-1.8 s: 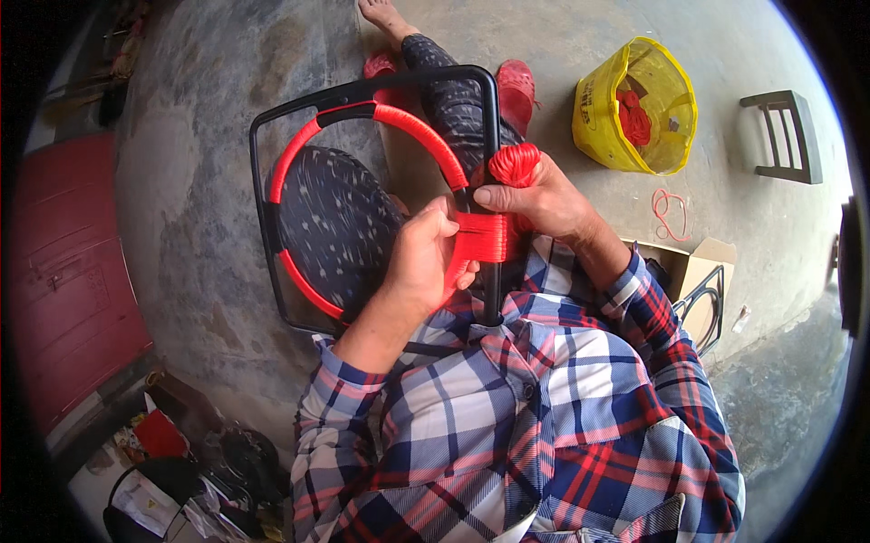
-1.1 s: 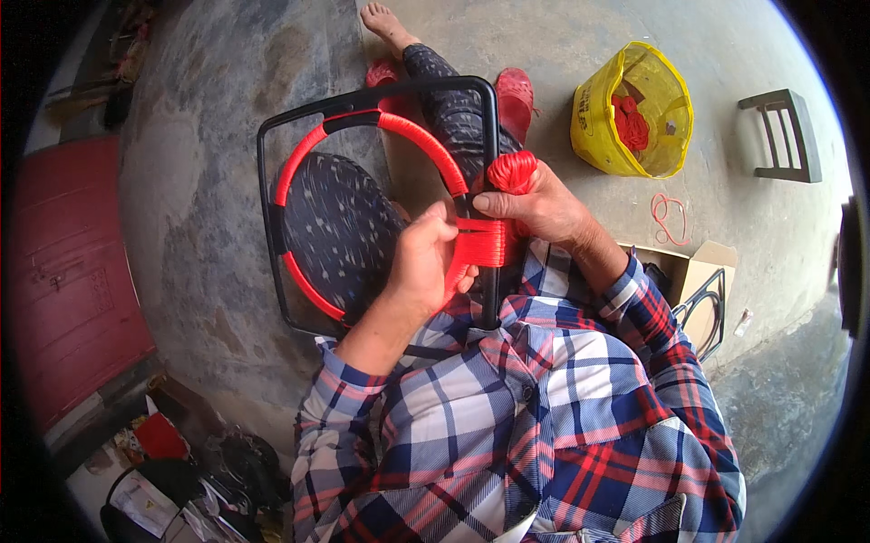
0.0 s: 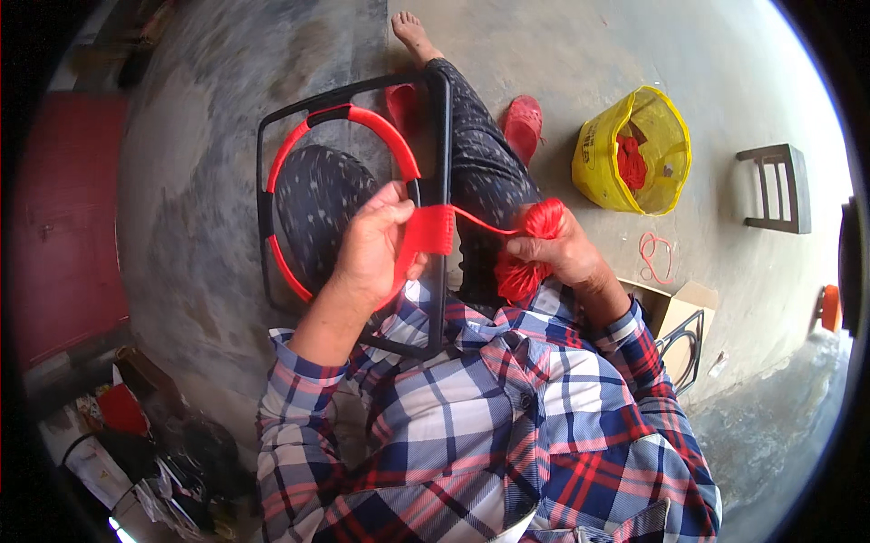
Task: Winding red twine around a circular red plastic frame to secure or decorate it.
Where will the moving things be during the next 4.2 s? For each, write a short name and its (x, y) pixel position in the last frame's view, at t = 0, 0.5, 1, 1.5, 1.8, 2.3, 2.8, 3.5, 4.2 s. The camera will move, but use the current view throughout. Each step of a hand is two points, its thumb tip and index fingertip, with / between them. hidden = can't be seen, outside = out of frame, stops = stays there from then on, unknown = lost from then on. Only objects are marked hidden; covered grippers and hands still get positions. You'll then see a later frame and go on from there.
black frame with red-wrapped ring: (351, 210) (372, 232) (372, 231) (370, 228) (375, 228) (374, 226) (374, 222) (373, 227) (382, 222)
bundle of red twine: (531, 251) (514, 234) (578, 232) (652, 231) (484, 174) (415, 197) (657, 243) (588, 219) (514, 212)
left hand: (409, 204)/(426, 188) (442, 227)/(455, 218) (452, 221)/(465, 224) (454, 220)/(469, 225) (426, 211)/(437, 189) (451, 241)/(464, 214) (451, 218)/(466, 203) (460, 230)/(466, 217) (427, 199)/(460, 205)
right hand: (508, 246)/(523, 250) (485, 232)/(499, 239) (564, 220)/(570, 221) (672, 200)/(668, 194) (510, 197)/(496, 171) (491, 239)/(489, 207) (689, 214)/(668, 181) (572, 217)/(572, 201) (512, 234)/(503, 201)

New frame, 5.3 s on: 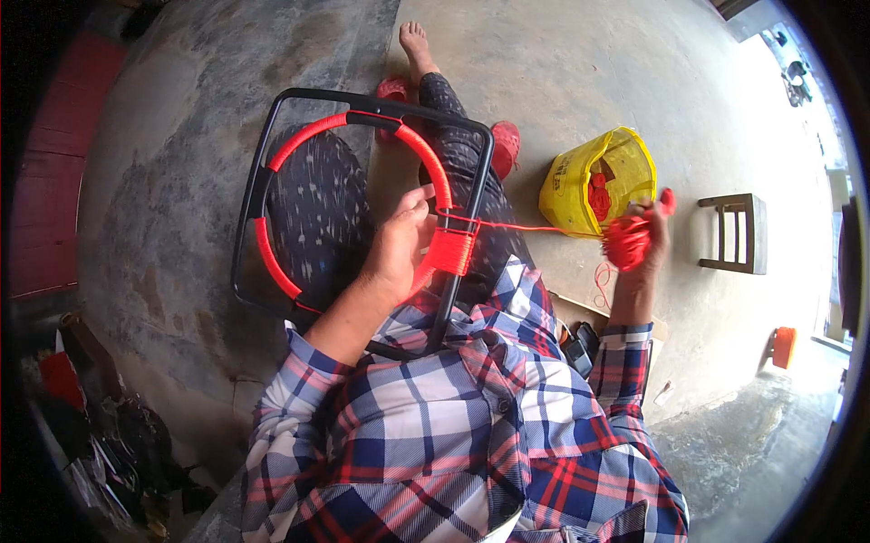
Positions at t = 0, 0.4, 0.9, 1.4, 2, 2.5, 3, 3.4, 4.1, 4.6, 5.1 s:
bundle of red twine: (635, 236) (539, 244) (543, 267) (448, 203) (470, 205) (618, 254) (553, 264) (698, 254) (432, 207) (529, 225) (658, 248)
left hand: (422, 202)/(443, 193) (429, 216)/(460, 214) (422, 227)/(456, 214) (420, 213)/(423, 186) (431, 225)/(445, 213) (439, 226)/(451, 217) (444, 228)/(452, 220) (415, 196)/(447, 209) (423, 216)/(416, 193) (410, 205)/(409, 190) (413, 194)/(436, 197)
right hand: (648, 210)/(641, 198) (518, 239)/(519, 231) (527, 259)/(531, 252) (461, 213)/(456, 173) (513, 229)/(507, 209) (623, 225)/(606, 200) (547, 245)/(546, 230) (722, 247)/(714, 235) (484, 212)/(503, 155) (542, 233)/(551, 223) (681, 232)/(676, 226)

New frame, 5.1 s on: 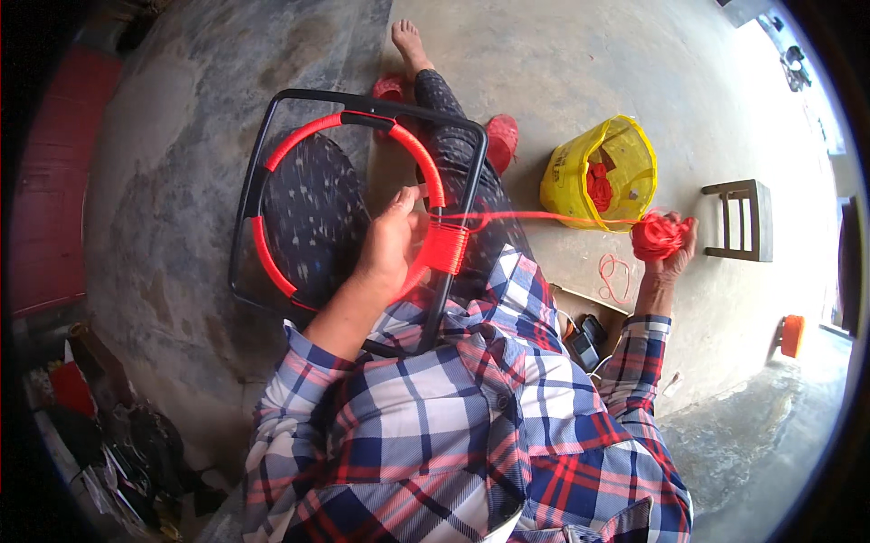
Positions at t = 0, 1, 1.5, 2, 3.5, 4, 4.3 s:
bundle of red twine: (659, 236) (570, 279) (559, 238) (439, 171) (550, 262) (503, 228) (485, 236)
left hand: (407, 191)/(431, 193) (422, 215)/(445, 201) (415, 214)/(440, 201) (409, 214)/(409, 181) (441, 225)/(434, 217) (404, 192)/(434, 203) (416, 204)/(432, 198)
right hand: (682, 220)/(677, 214) (556, 269)/(562, 270) (544, 229)/(556, 213) (473, 191)/(483, 156) (535, 242)/(537, 229) (508, 252)/(501, 220) (493, 214)/(491, 182)

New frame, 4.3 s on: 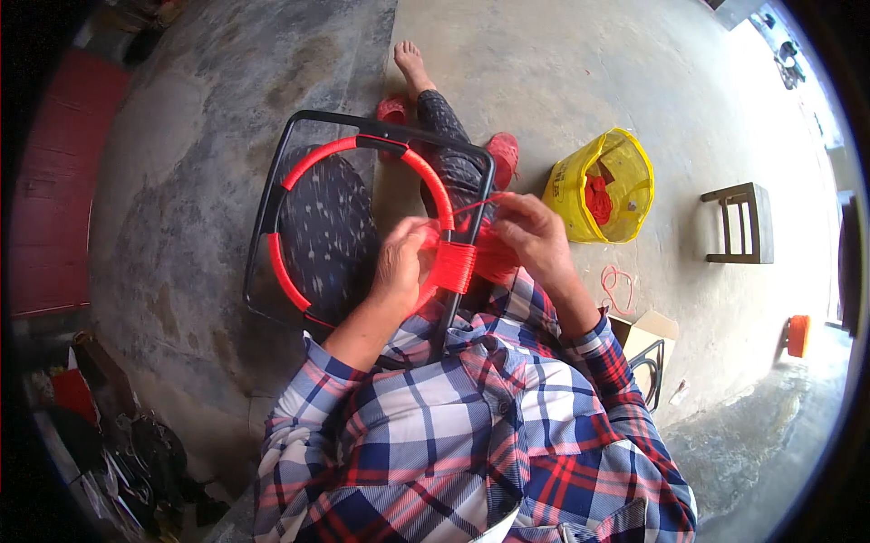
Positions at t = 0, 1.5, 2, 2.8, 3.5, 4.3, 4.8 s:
bundle of red twine: (487, 252) (510, 268) (535, 277) (573, 220) (423, 207) (505, 257) (519, 292)
left hand: (421, 222)/(436, 217) (438, 238)/(458, 225) (434, 231)/(458, 225) (421, 213)/(453, 223) (441, 253)/(454, 238) (444, 240)/(452, 231) (462, 244)/(444, 215)
right hand: (493, 231)/(492, 200) (482, 257)/(484, 259) (510, 266)/(514, 266) (571, 213)/(572, 195) (465, 255)/(468, 226) (513, 246)/(510, 234) (521, 292)/(499, 275)

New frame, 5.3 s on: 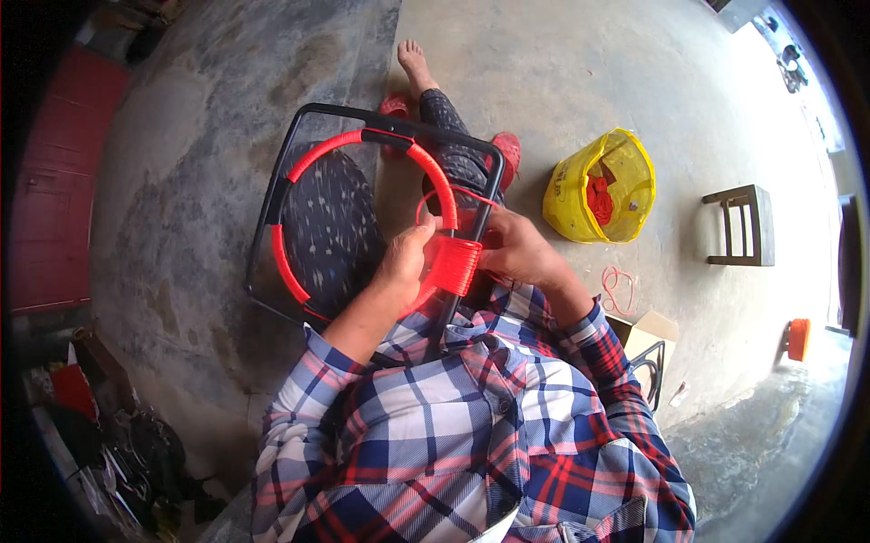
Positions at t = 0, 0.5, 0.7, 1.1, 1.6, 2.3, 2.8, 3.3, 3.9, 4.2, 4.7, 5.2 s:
bundle of red twine: (466, 228) (459, 226) (588, 233) (555, 240) (541, 274) (640, 261) (511, 188) (402, 203) (681, 280) (571, 241) (573, 271) (582, 276)
left hand: (420, 210)/(449, 219) (432, 232)/(445, 229) (422, 215)/(431, 213) (427, 217)/(454, 214) (430, 230)/(453, 222) (414, 222)/(432, 224) (417, 219)/(428, 204) (424, 248)/(433, 218) (427, 234)/(441, 219) (435, 239)/(444, 219) (445, 247)/(444, 234) (442, 247)/(435, 240)
right hand: (475, 250)/(465, 221) (467, 247)/(462, 211) (619, 201)/(604, 178) (552, 225)/(546, 218) (527, 263)/(527, 261) (658, 256)/(652, 250) (517, 209)/(516, 180) (469, 253)/(476, 224) (709, 246)/(697, 231) (561, 231)/(559, 212) (567, 262)/(567, 245) (592, 259)/(592, 238)

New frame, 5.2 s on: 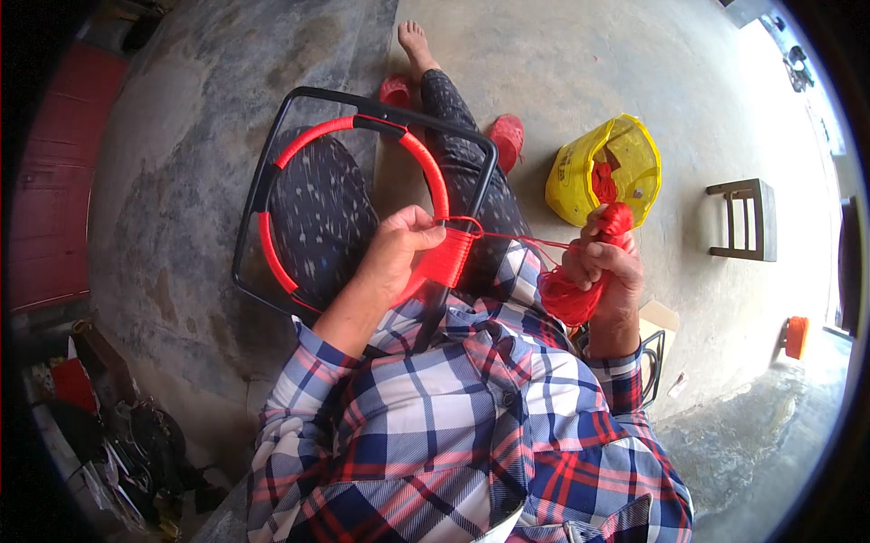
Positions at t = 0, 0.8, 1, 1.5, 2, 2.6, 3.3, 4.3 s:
bundle of red twine: (589, 265) (501, 229) (493, 229) (450, 207) (438, 206) (446, 231) (519, 251) (574, 242)
left hand: (442, 231)/(436, 224) (422, 205)/(443, 212) (426, 209)/(445, 207) (424, 218)/(436, 212) (401, 207)/(416, 227) (376, 192)/(374, 223) (412, 214)/(451, 205) (428, 214)/(446, 210)
right hand: (599, 247)/(599, 225) (490, 247)/(481, 212) (492, 221)/(487, 197) (455, 238)/(450, 200) (432, 226)/(438, 203) (460, 250)/(443, 221) (500, 241)/(495, 237) (560, 227)/(568, 221)

